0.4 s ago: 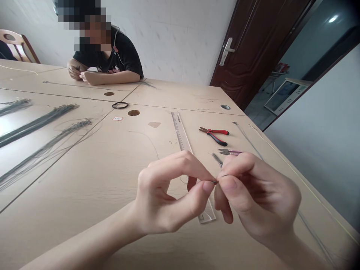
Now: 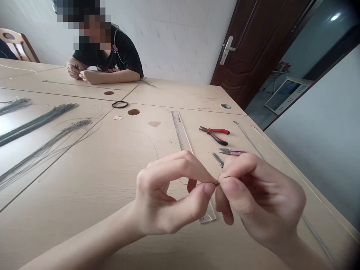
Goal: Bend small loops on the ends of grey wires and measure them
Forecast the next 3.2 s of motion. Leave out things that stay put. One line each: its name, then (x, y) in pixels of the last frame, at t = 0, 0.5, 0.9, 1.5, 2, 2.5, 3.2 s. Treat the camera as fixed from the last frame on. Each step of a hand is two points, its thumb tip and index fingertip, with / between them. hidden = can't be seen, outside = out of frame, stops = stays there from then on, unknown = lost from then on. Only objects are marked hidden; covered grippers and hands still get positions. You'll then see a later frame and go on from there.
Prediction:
left hand: (211, 183)/(221, 198) (212, 184)/(220, 202) (212, 185)/(218, 199) (212, 188)/(218, 203) (206, 188)/(213, 204) (205, 190)/(209, 204) (202, 188)/(208, 203)
right hand: (217, 179)/(227, 194) (218, 180)/(226, 193) (216, 180)/(225, 192) (216, 181)/(224, 194) (213, 186)/(221, 198) stops

